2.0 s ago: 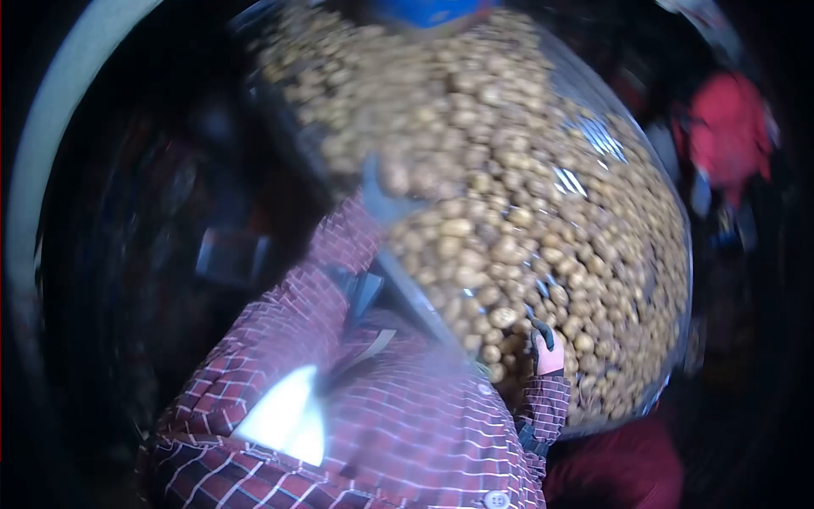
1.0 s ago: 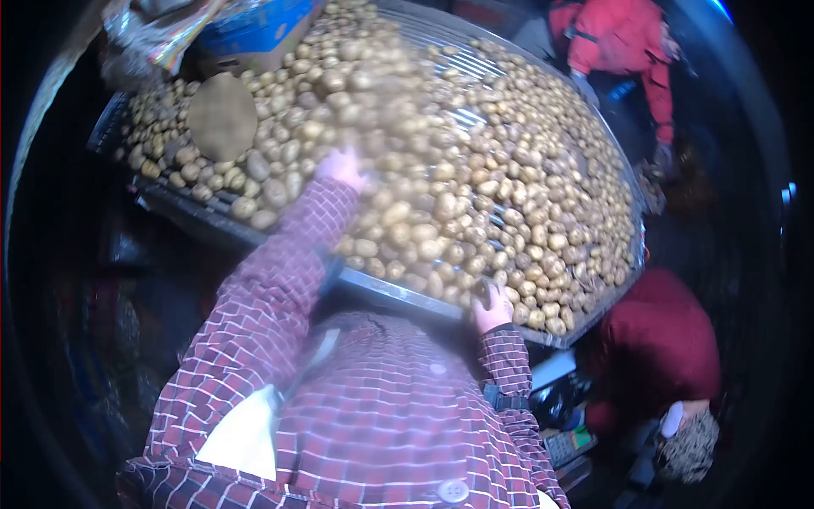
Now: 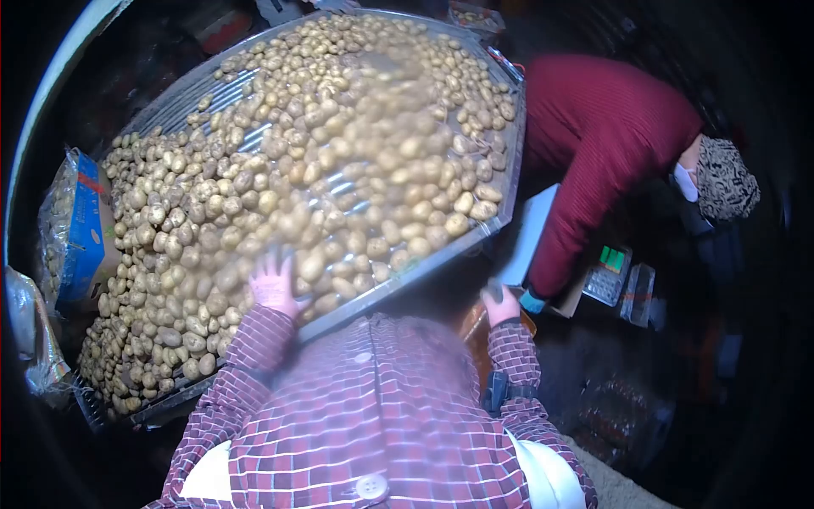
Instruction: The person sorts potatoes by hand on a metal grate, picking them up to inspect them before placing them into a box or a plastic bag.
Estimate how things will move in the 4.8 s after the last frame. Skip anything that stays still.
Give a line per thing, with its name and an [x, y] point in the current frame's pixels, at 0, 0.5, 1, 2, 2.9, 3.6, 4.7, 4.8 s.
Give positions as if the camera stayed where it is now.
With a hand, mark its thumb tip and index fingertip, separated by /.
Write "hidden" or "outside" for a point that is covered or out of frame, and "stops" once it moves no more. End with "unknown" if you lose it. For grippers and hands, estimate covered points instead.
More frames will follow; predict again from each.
oval yellow potato: hidden hidden hidden hidden [220, 101] [377, 189] [465, 273] [485, 292]
left hand: [309, 302]/[288, 249] [315, 247]/[296, 209] [284, 174]/[277, 150] [291, 189]/[283, 176] [226, 100]/[217, 98] [313, 234]/[301, 207] [392, 275]/[398, 251] [367, 279]/[368, 255]
right hand: [478, 294]/[489, 282] [325, 243]/[303, 216] [305, 178]/[286, 158] [316, 120]/[306, 97] [314, 115]/[308, 96] [383, 163]/[366, 169] [500, 280]/[483, 266] [498, 285]/[484, 274]

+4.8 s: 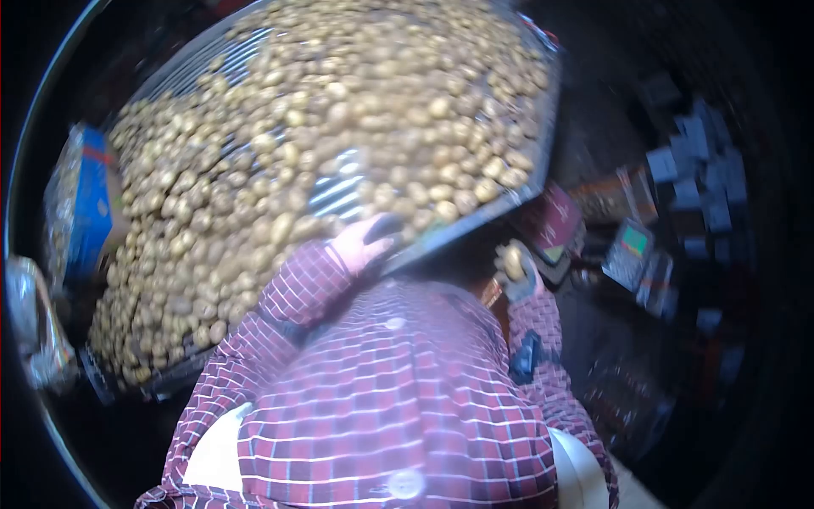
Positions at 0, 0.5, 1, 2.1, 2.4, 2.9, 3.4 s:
brownish potato: hidden hidden [347, 213] [339, 223] [331, 210] [371, 190] hidden
left hand: [391, 244]/[393, 218] [270, 273]/[245, 255] [281, 234]/[262, 219] [252, 316]/[221, 310] [264, 265]/[239, 255] [302, 190]/[286, 169] [203, 170]/[189, 154]
right hand: [526, 258]/[511, 245] [517, 211]/[519, 204] [349, 225]/[333, 205] [330, 203]/[315, 208] [339, 206]/[327, 205] [373, 185]/[368, 181] [323, 134]/[319, 113]

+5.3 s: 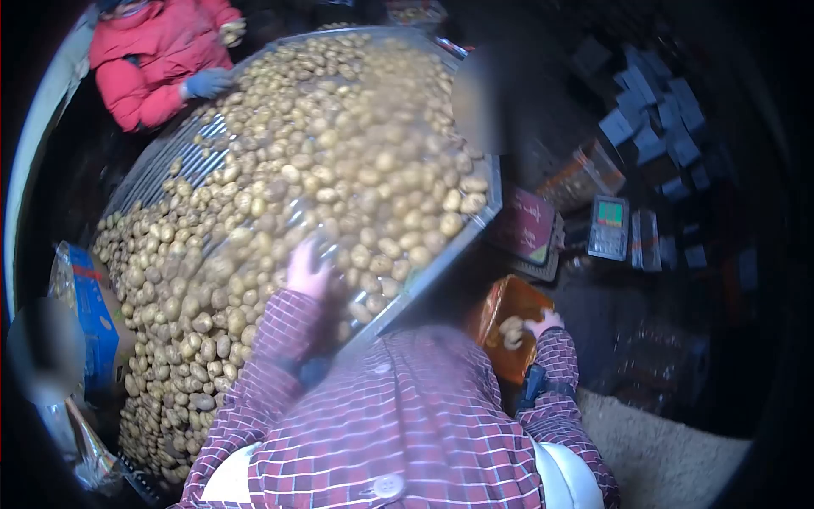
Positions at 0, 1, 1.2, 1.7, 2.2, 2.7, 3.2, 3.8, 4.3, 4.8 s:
handful of yellow potatoes: hidden hidden hidden hidden [294, 94] [313, 124] [338, 162] [424, 275] [402, 255] [395, 264]
left hand: [329, 260]/[319, 238] [268, 281]/[245, 266] [269, 280]/[245, 266] [271, 280]/[246, 263] [267, 277]/[244, 259] [265, 276]/[244, 257] [268, 277]/[247, 263] [277, 206]/[260, 197] [247, 213]/[238, 207] [237, 217]/[227, 208]
right hand: [523, 315]/[533, 307] [244, 131]/[247, 135] [259, 120]/[261, 122] [298, 120]/[297, 123] [291, 111]/[284, 109] [304, 161]/[304, 161] [338, 173]/[327, 162] [415, 254]/[403, 248] [408, 227]/[384, 235] [396, 247]/[381, 255]

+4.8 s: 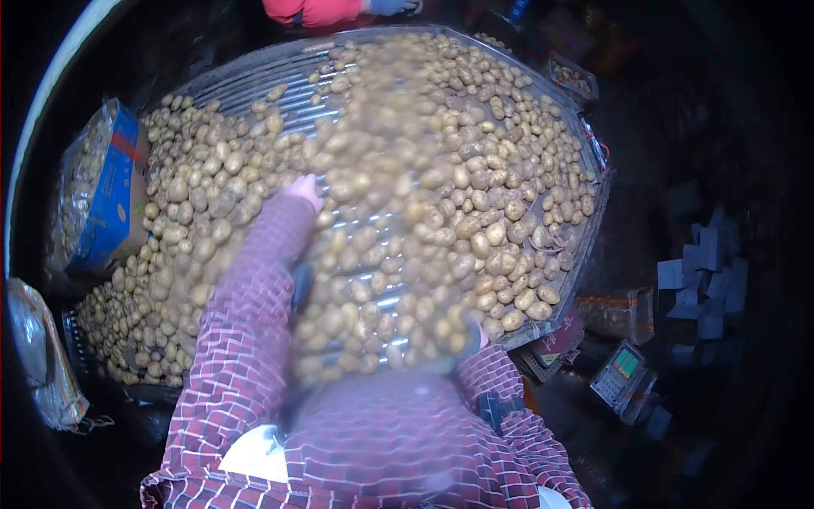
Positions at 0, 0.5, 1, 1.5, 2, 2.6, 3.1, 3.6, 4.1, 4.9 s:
handful of yellow potatoes: [450, 331] [458, 320] [454, 306] [457, 302] [463, 299] [444, 281] [502, 299] [469, 282] [309, 428] [335, 414]
small yellow potatoes: hidden hidden hidden hidden hidden hidden hidden [362, 259] [296, 445] hidden
left hand: [321, 195]/[315, 177] [407, 175]/[399, 154] [439, 304]/[448, 270] [374, 189]/[361, 159] [380, 175]/[379, 155] [353, 201]/[349, 191] [396, 164]/[392, 161] [371, 269]/[359, 244] [281, 446]/[284, 431] [234, 447]/[231, 447]
right hand: [460, 318]/[442, 315] [475, 306]/[456, 303] [460, 288]/[439, 285] [466, 291]/[445, 290] [470, 287]/[450, 288] [463, 274]/[433, 276] [516, 279]/[487, 280] [483, 257]/[443, 269] [292, 409]/[283, 421] [328, 416]/[320, 407]

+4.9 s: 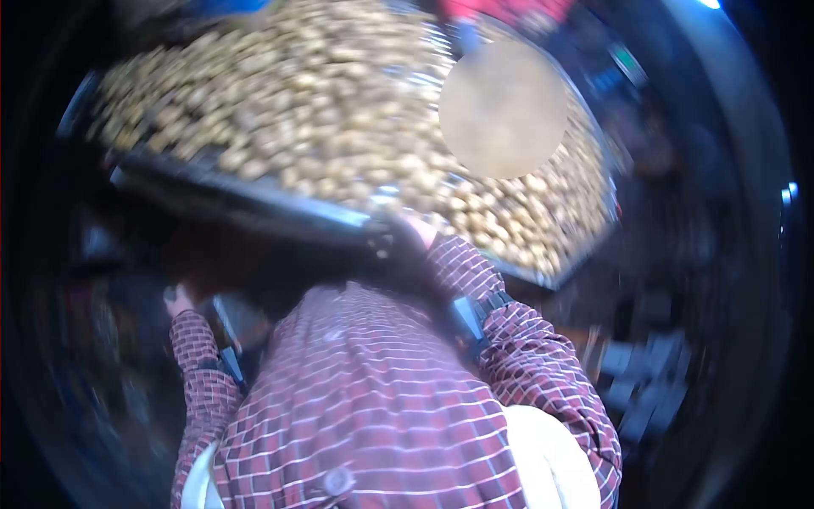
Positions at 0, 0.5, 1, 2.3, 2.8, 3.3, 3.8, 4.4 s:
pinkish piece of twine: hidden hidden hidden [642, 192] [596, 201] [582, 207] stops
left hand: [183, 284]/[175, 286] [476, 215]/[496, 194] [485, 215]/[498, 194] [496, 213]/[503, 190] stops
right hand: [379, 234]/[369, 227] [525, 264]/[539, 255] [568, 230]/[572, 222] [693, 177]/[695, 174] [583, 180]/[587, 174] [532, 168]/[531, 152] [549, 165]/[547, 163] [538, 160]/[536, 159]

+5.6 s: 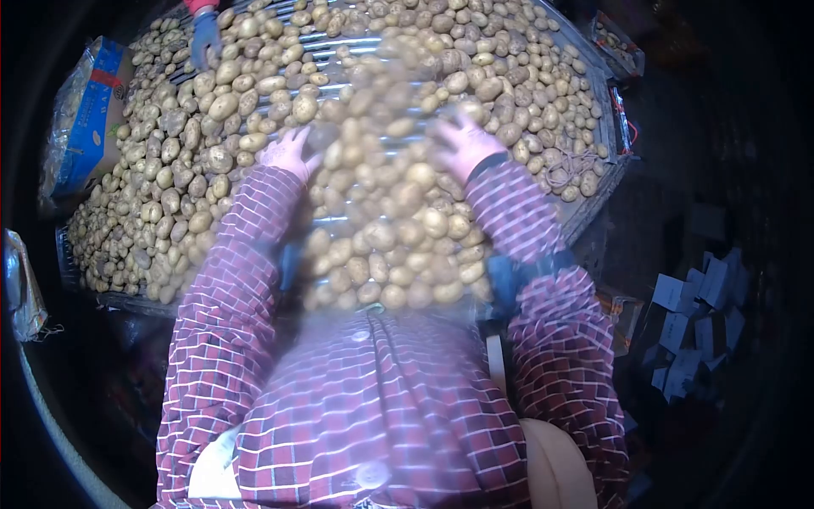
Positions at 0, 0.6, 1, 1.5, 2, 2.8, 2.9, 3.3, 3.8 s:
few yellow potatoes: hidden hidden hidden [321, 192] [346, 268] [316, 277] [294, 274] [186, 297] [183, 404]
left hand: [320, 159]/[306, 129] [311, 290]/[320, 265] [265, 300]/[247, 274] [243, 269]/[231, 252] [240, 244]/[233, 231] [245, 219]/[241, 201] [242, 238]/[242, 216] [194, 283]/[195, 261] [180, 394]/[177, 395]
right hand: [440, 157]/[432, 136] [421, 174]/[423, 156] [343, 159]/[342, 138] [314, 210]/[317, 179] [347, 270]/[340, 257] [315, 264]/[311, 257] [290, 260]/[291, 247] [175, 317]/[149, 303] [182, 356]/[163, 340]

